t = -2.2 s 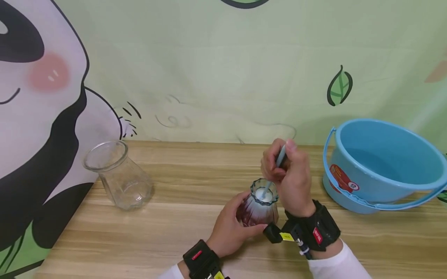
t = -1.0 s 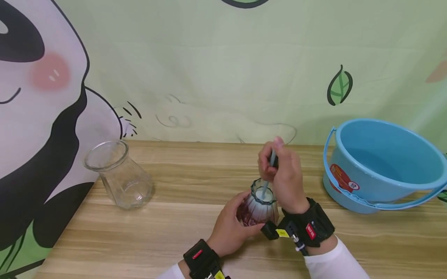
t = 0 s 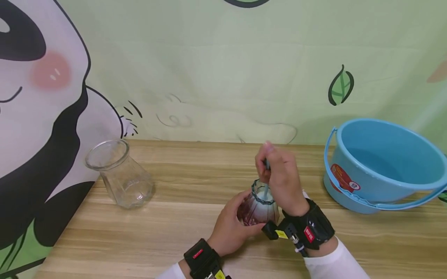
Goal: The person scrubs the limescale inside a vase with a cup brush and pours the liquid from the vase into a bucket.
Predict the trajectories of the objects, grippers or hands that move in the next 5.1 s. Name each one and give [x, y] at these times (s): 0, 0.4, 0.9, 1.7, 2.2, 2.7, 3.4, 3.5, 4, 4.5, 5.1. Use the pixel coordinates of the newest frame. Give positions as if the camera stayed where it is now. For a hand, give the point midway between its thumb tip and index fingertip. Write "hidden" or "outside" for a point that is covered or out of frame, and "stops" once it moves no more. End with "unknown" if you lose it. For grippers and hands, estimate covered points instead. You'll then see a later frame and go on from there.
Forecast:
cup brush with light blue handle and white sponge head: [267, 184] [265, 185] [263, 183] [271, 176] [267, 181] [265, 182] [267, 177] [270, 176] [269, 177] [260, 183] [266, 179]
right hand: [259, 159] [255, 161] [254, 157] [269, 147] [260, 151] [252, 154] [266, 147] [270, 145] [273, 147] [259, 154] [272, 148]

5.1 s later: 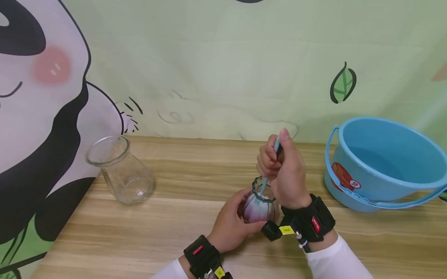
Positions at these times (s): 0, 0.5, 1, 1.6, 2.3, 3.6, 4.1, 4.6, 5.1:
cup brush with light blue handle and white sponge head: [267, 177] [277, 174] [276, 173] [261, 181] [268, 179] [270, 179] stops
right hand: [273, 146] [290, 143] [287, 144] [262, 153] [273, 150] [272, 152] [266, 152] [272, 159] [270, 157]

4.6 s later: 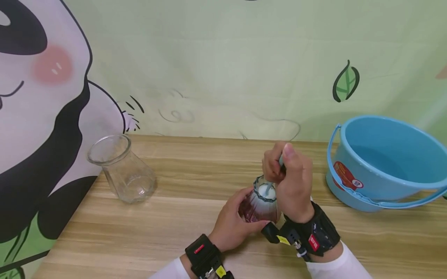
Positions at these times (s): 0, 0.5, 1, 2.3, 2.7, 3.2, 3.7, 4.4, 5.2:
cup brush with light blue handle and white sponge head: [272, 181] [272, 181] [267, 183] [271, 182] [268, 183] [265, 182] [267, 182] [274, 178] [261, 185]
right hand: [273, 158] [270, 156] [259, 156] [271, 157] [261, 156] [256, 155] [262, 153] [277, 152] [252, 158]

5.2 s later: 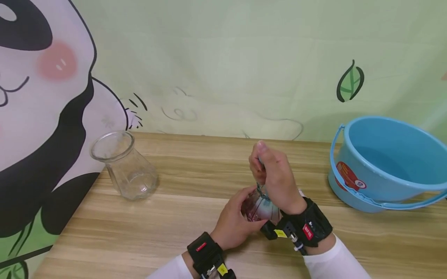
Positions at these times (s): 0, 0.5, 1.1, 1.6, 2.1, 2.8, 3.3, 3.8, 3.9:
cup brush with light blue handle and white sponge head: [263, 184] [263, 184] [263, 185] [264, 185] [274, 178] [275, 174] stops
right hand: [255, 157] [254, 158] [253, 158] [254, 158] [275, 148] [278, 140] [279, 138] unknown

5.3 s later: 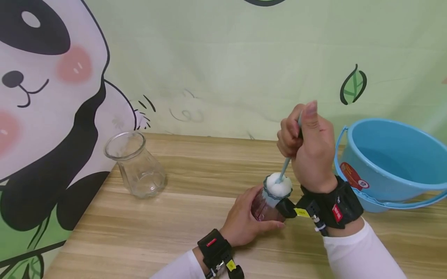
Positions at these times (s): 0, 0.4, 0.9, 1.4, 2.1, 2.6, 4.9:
cup brush with light blue handle and white sponge head: hidden [291, 157] [294, 154] [304, 150] [323, 145] [329, 156] hidden

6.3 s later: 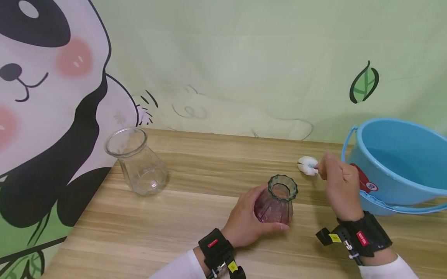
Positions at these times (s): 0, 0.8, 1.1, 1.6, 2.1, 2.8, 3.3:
cup brush with light blue handle and white sponge head: [323, 174] [323, 187] [323, 191] [321, 198] [320, 203] stops
right hand: [315, 165] [308, 201] [307, 208] [309, 226] [309, 225] [289, 198] [265, 198]

